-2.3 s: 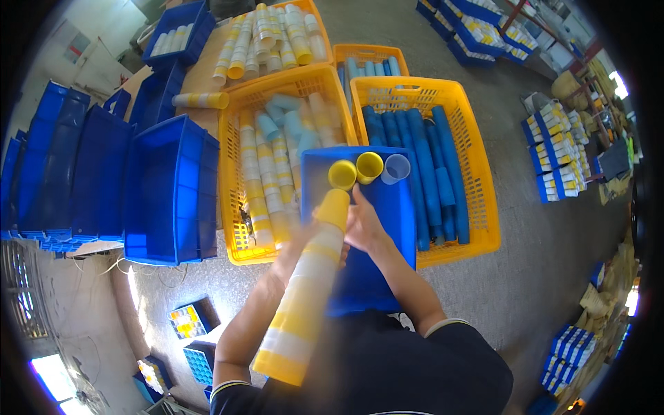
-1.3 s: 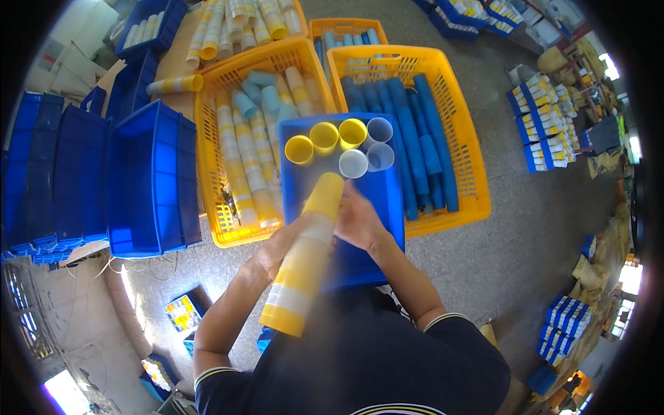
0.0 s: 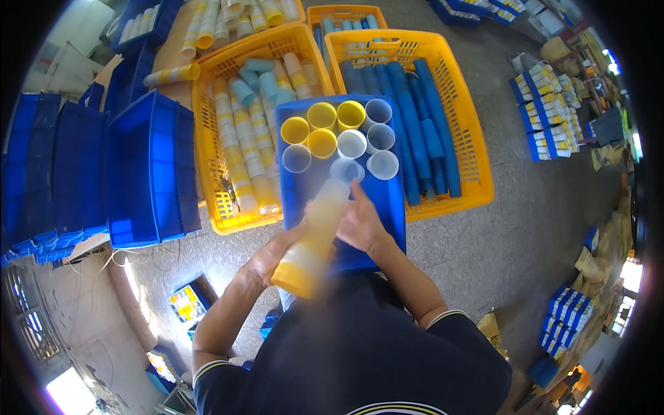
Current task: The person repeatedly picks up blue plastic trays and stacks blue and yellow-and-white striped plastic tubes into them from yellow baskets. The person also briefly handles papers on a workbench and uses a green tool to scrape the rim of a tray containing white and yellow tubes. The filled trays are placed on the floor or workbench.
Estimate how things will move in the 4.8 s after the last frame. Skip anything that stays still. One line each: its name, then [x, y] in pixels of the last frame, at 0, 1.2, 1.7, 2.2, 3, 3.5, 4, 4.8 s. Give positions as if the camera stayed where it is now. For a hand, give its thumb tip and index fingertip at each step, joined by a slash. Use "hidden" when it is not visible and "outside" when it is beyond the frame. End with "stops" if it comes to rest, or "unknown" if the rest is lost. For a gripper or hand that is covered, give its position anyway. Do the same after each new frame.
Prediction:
stack of yellow and white tubes: [313, 239] [307, 239] [320, 241] [314, 250] [291, 253] [304, 261] [269, 273] [321, 265]
yellow plastic tube: hidden hidden [370, 207] [386, 196] stops
white plastic tube: hidden hidden hidden hidden hidden hidden [321, 226] [326, 200]
left hand: [307, 220]/[323, 232] [283, 255]/[300, 241] [303, 260]/[292, 254] [294, 263]/[289, 266] [269, 265]/[265, 268] [278, 265]/[274, 268] [232, 279]/[227, 290] [297, 263]/[289, 268]
right hand: [343, 186]/[322, 195] [331, 205]/[316, 208] [381, 197]/[357, 199] [340, 218]/[321, 219] [293, 230]/[282, 235] [309, 234]/[298, 236] [340, 213]/[321, 209] [418, 206]/[392, 210]

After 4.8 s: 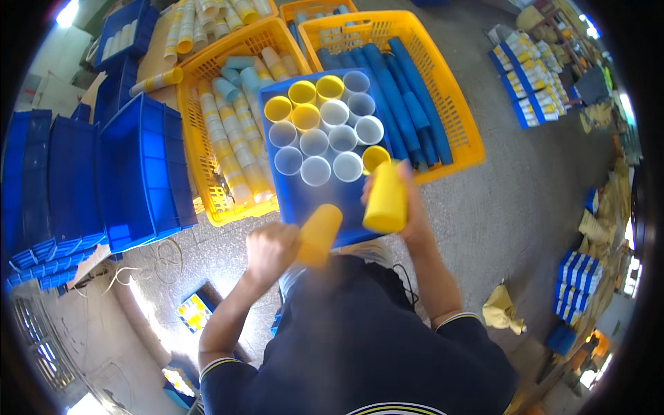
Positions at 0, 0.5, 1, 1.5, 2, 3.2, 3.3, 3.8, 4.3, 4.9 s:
stack of white and yellow tubes: [221, 143] [221, 143] [212, 120] [211, 148] [252, 261] [270, 343] [272, 350] [291, 350] [275, 361] [267, 374]
translucent white plastic tube: hidden hidden hidden hidden hidden hidden [328, 203] [301, 224] stops
left hand: [294, 237]/[287, 243] [249, 168]/[238, 170] [233, 152]/[224, 153] [147, 145]/[171, 125] [243, 214]/[262, 194] [275, 275]/[302, 281] [266, 282]/[296, 284] [310, 287]/[319, 276] [305, 282]/[302, 273] [267, 336]/[274, 311]
right hand: [407, 164]/[382, 171] [385, 208]/[365, 211] [294, 210]/[302, 193] [300, 268]/[301, 210] [324, 194]/[317, 168] [306, 230]/[299, 224] [319, 206]/[311, 203] [337, 266]/[328, 238] [338, 258]/[324, 241] [327, 236]/[329, 194]

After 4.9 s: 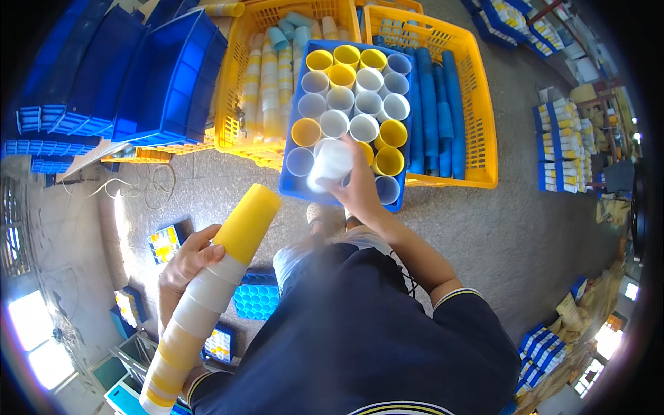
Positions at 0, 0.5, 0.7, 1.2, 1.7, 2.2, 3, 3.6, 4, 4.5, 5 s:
blue plastic tray: [350, 120] [350, 120] [350, 120] [350, 120] [352, 124] [229, 249] [151, 250] [142, 249] [142, 249] hidden hidden
blue plastic tray: [168, 81] [168, 81] [168, 81] [168, 81] [168, 81] [168, 81] [168, 81] [168, 81] [173, 78] [352, 127] [347, 116]
stack of white and yellow tubes: [205, 296] [196, 289] [185, 286] [315, 222] [383, 130] [194, 189] [144, 211] [139, 249] [107, 217] [157, 140] [250, 138]
white plastic tube: [330, 166] [327, 170] [325, 172] [321, 179] [320, 188] [186, 282] hidden hidden hidden hidden hidden
yellow plastic tube: hidden [288, 170] [300, 162] [291, 173] [287, 183] [172, 267] [157, 262] hidden hidden hidden hidden
left hand: [223, 250]/[240, 237] [204, 237]/[237, 229] [182, 208]/[212, 209] [232, 164]/[248, 164] [330, 180]/[335, 177] [198, 277]/[197, 277] [167, 249]/[176, 250] [127, 228]/[135, 220] [90, 198]/[105, 176] [179, 83]/[209, 83] [291, 74]/[307, 100]
right hand: [322, 186]/[339, 144] [291, 184]/[289, 153] [293, 184]/[302, 142] [341, 217]/[313, 209] [418, 191]/[406, 147] [230, 227]/[225, 194] [147, 238]/[151, 214] [135, 200]/[125, 177] [183, 131]/[184, 131] [326, 201]/[329, 192] [372, 85]/[350, 78]

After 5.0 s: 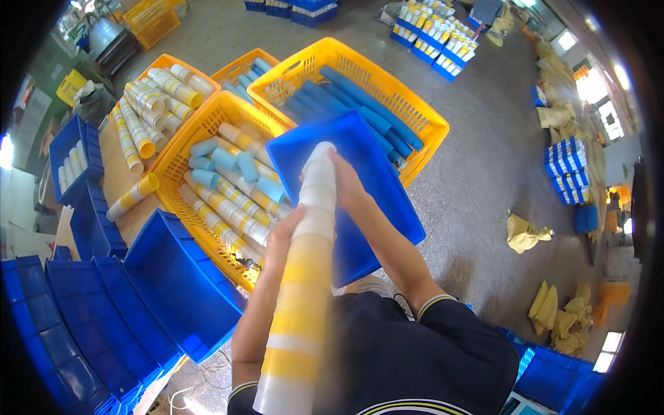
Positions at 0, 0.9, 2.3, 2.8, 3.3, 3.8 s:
stack of white and yellow tubes: [305, 275] [327, 262] [323, 254] [318, 263] [339, 265] [336, 256]
translucent white plastic tube: hidden [310, 153] [308, 139] stops
yellow plastic tube: hidden hidden hidden hidden [364, 181] [374, 169]
left hand: [298, 204]/[323, 210] [295, 192]/[324, 194] [318, 203]/[331, 213] [313, 228]/[326, 237] [332, 228]/[348, 238] [323, 235]/[341, 241]
right hand: [335, 152]/[314, 162] [317, 152]/[301, 170] [335, 169]/[317, 182] [314, 190]/[302, 202] [366, 176]/[349, 183] [340, 204]/[325, 218]

